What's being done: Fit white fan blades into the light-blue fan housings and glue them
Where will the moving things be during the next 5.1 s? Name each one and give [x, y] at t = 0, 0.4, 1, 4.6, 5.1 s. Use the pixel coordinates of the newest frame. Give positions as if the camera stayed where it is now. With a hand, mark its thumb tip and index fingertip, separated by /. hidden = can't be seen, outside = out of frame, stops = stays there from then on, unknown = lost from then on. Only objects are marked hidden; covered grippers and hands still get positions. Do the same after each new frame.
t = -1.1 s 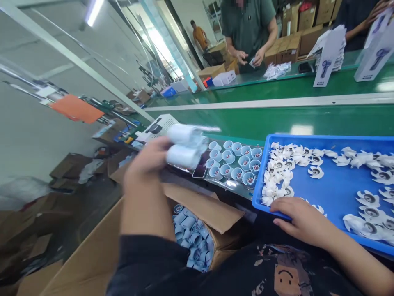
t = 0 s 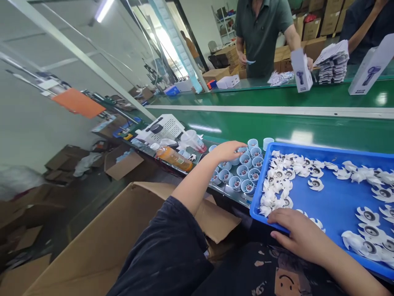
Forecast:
light-blue fan housing: [268, 144] [268, 144] [263, 146] hidden [263, 150]
left hand: [241, 153]/[247, 147] [261, 142]/[266, 135] [262, 144]/[266, 141] [183, 237]/[179, 237] unknown

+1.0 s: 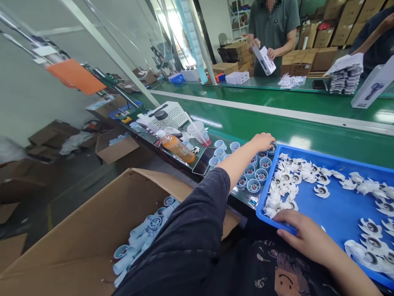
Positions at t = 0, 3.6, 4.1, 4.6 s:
left hand: [270, 146]/[274, 143] [177, 231]/[173, 230] unknown

